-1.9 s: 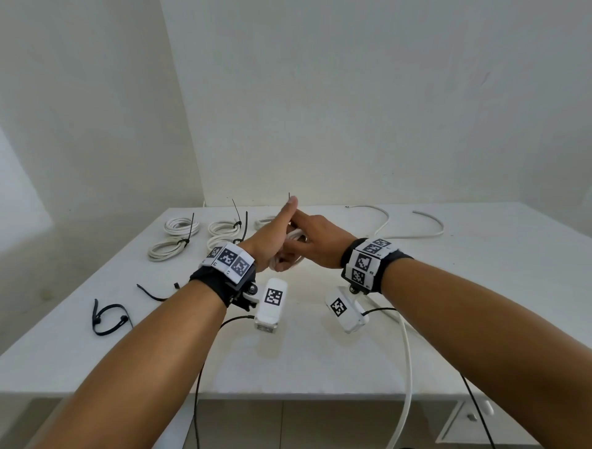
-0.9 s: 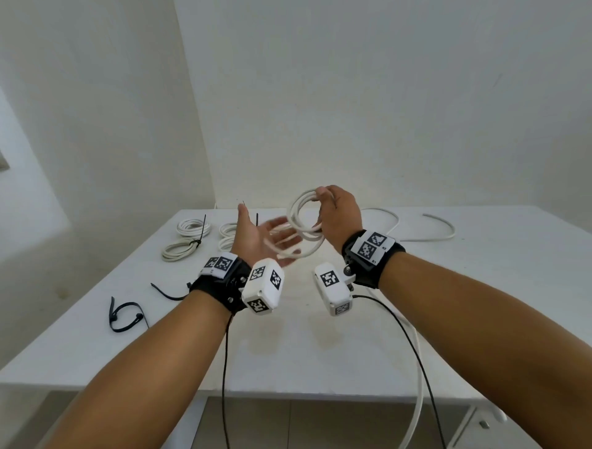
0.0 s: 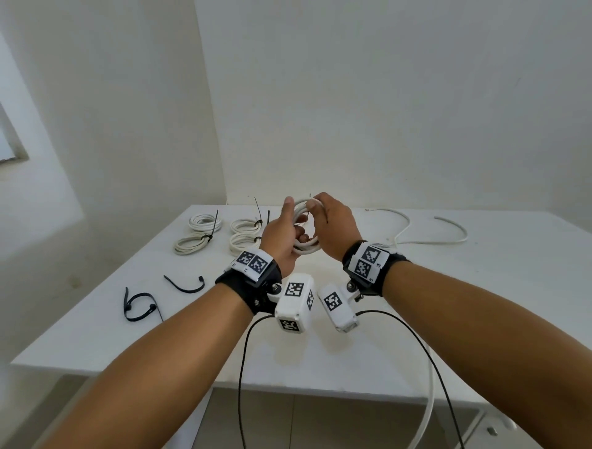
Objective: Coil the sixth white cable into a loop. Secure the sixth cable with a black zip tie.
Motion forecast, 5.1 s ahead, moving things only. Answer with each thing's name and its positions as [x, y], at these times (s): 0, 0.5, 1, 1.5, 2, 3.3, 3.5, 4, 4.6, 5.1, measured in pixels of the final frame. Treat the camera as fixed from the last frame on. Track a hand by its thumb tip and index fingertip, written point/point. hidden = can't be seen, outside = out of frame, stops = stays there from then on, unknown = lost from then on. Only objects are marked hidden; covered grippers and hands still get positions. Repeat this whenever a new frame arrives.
white cable: [306, 227] [246, 248] [142, 263] [208, 264] [299, 261] [293, 259] [296, 260] [293, 260] [309, 268] [325, 256]
black zip tie: [185, 290] [175, 287] [166, 285] [225, 259] [296, 247] [286, 241] [289, 242] [285, 235] [304, 246] [325, 234]
left hand: [286, 199]/[307, 220] [231, 211]/[240, 238] [122, 237]/[132, 256] [190, 238]/[198, 257] [290, 235]/[289, 255] [283, 233]/[285, 249] [287, 230]/[291, 249] [282, 233]/[286, 248] [299, 240]/[303, 253] [322, 226]/[325, 234]
right hand: [311, 200]/[310, 213] [244, 224]/[253, 238] [177, 289]/[189, 286] [245, 256]/[250, 263] [294, 237]/[301, 235] [287, 256]/[294, 261] [288, 258]/[293, 263] [295, 241]/[302, 249] [301, 235]/[302, 231] [327, 220]/[330, 221]

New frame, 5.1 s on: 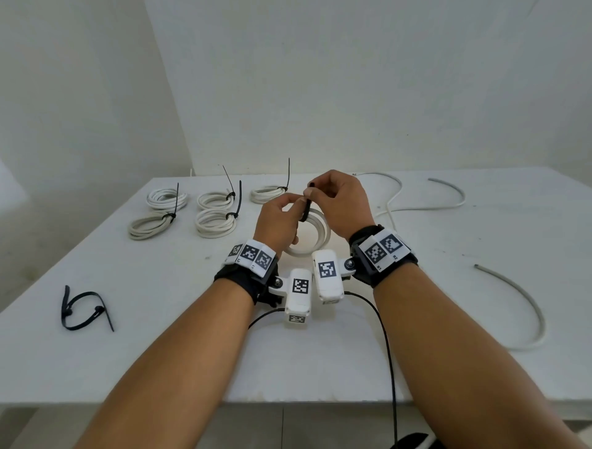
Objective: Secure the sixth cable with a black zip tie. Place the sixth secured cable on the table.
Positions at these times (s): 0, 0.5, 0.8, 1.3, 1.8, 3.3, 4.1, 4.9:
white cable: [308, 232] [290, 235] [290, 238] [287, 238] [288, 241] [310, 237] [270, 208] [275, 209]
black zip tie: [306, 207] [293, 218] [293, 219] [295, 222] [296, 223] [319, 191] [268, 193] [282, 202]
left hand: [303, 197]/[307, 207] [284, 204]/[286, 210] [286, 205]/[287, 215] [282, 205]/[287, 212] [283, 210]/[290, 214] [310, 208]/[306, 219] [277, 212]/[276, 203] [271, 209]/[269, 219]
right hand: [308, 190]/[312, 190] [300, 202]/[303, 203] [294, 209]/[295, 204] [299, 207]/[292, 203] [295, 210]/[294, 210] [312, 190]/[307, 208] [294, 246]/[323, 215] [295, 258]/[323, 215]

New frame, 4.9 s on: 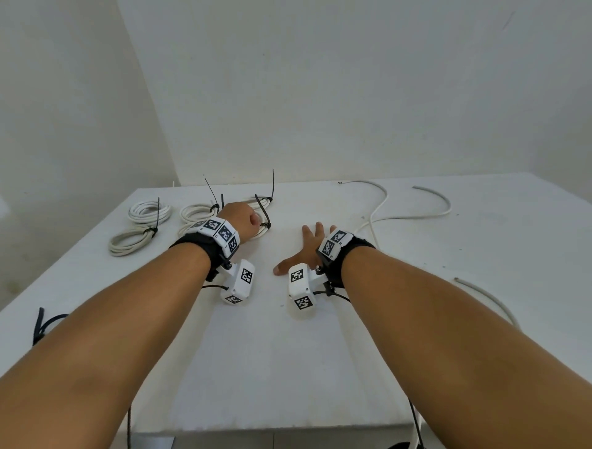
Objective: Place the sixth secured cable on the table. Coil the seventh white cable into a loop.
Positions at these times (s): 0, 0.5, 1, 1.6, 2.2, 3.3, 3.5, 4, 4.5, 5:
white cable: [257, 222] [254, 230] [251, 239] stops
black zip tie: [265, 215] [261, 220] [256, 227] stops
white cable: [375, 235] [375, 235] [404, 332] [433, 305] [439, 292] [423, 302] [303, 232] [267, 255] [285, 222] [344, 258]
left hand: [253, 223]/[251, 232] [290, 230]/[286, 227] [296, 271]/[296, 243] [291, 208]/[291, 190] [283, 182]/[288, 182] [311, 175]/[318, 214] [291, 153]/[292, 186] [265, 197]/[262, 218] [274, 212]/[270, 234] [277, 186]/[269, 217]
right hand: [277, 273]/[307, 226] [305, 238]/[313, 241] [376, 238]/[376, 232] [351, 183]/[347, 192] [363, 154]/[357, 162] [335, 173]/[331, 188] [313, 211]/[311, 225] [277, 247]/[282, 259] [281, 219]/[284, 216] [289, 195]/[289, 209]

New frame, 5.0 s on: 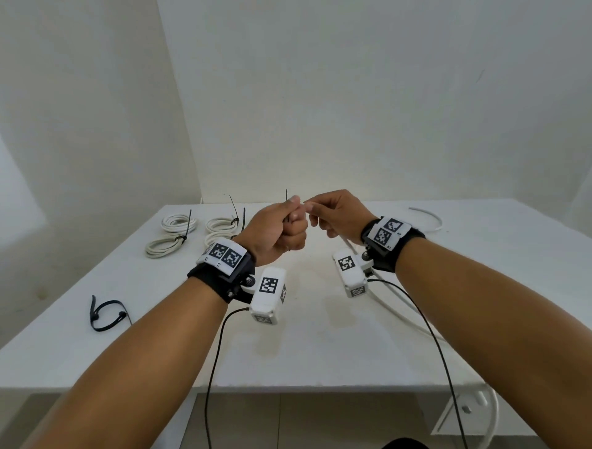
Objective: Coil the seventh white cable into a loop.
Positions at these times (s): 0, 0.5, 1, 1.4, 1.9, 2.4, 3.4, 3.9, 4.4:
white cable: [349, 244] [286, 225] [290, 240] [305, 212] [296, 199] [286, 228] [305, 220] [282, 239] [291, 242]
left hand: [297, 196]/[291, 218] [273, 174]/[276, 188] [271, 212]/[270, 234] [299, 204]/[289, 232] [292, 178]/[297, 205] [290, 188]/[290, 204] [296, 187]/[292, 215] [272, 189]/[273, 208] [292, 231]/[283, 250]
right hand: [305, 205]/[304, 216] [290, 228]/[291, 242] [303, 238]/[303, 242] [316, 203]/[312, 204] [309, 206]/[304, 224] [294, 242]/[303, 254] [317, 209]/[317, 234] [294, 242]/[287, 241] [292, 240]/[292, 240]

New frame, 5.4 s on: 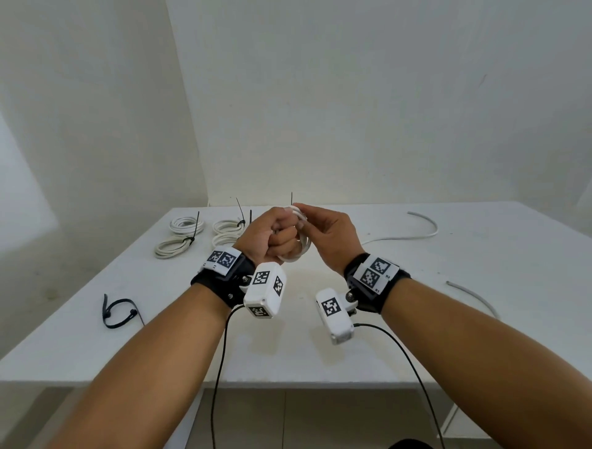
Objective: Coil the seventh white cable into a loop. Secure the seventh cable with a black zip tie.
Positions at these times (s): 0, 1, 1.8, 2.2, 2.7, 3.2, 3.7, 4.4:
white cable: [296, 233] [292, 226] [247, 236] [121, 272] [60, 301] [160, 260] [315, 254] [320, 265]
black zip tie: [127, 300] [127, 300] [127, 300] [131, 302] [135, 304] [234, 256] [328, 236] [327, 244]
left hand: [291, 209]/[277, 228] [294, 187]/[275, 218] [244, 199]/[240, 214] [106, 252]/[89, 263] [44, 288]/[24, 301] [159, 229]/[143, 243] [321, 234]/[305, 237] [321, 241]/[316, 250]
right hand: [300, 223]/[295, 208] [296, 218]/[293, 206] [255, 225]/[246, 222] [175, 275]/[175, 284] [134, 300]/[140, 290] [239, 244]/[238, 244] [331, 238]/[332, 239] [327, 246]/[322, 249]

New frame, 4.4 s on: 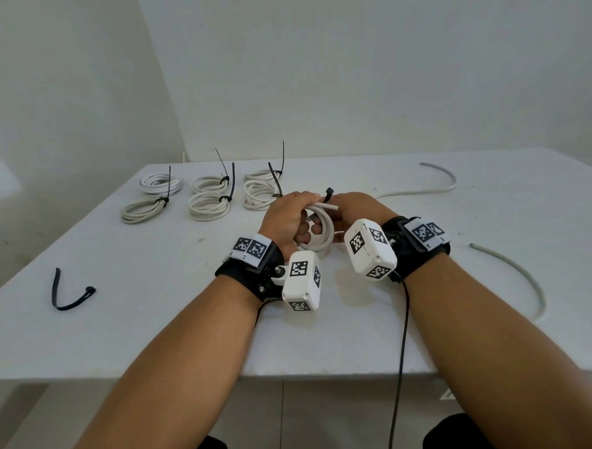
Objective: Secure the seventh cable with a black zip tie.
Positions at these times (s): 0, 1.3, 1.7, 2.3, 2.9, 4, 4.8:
white cable: [316, 228] [304, 227] [308, 230] [300, 224] [299, 224] [321, 230] [321, 223]
black zip tie: [325, 202] [299, 196] [317, 194] [311, 200] [309, 205] [331, 199] [330, 185]
left hand: [318, 198]/[312, 209] [299, 201]/[295, 209] [310, 200]/[314, 202] [303, 193]/[300, 199] [299, 195]/[295, 202] [322, 195]/[317, 209] [328, 207]/[329, 204]
right hand: [325, 204]/[319, 207] [300, 200]/[302, 195] [318, 188]/[322, 190] [326, 181]/[321, 182] [317, 192]/[316, 201] [345, 178]/[346, 185] [328, 183]/[322, 194]

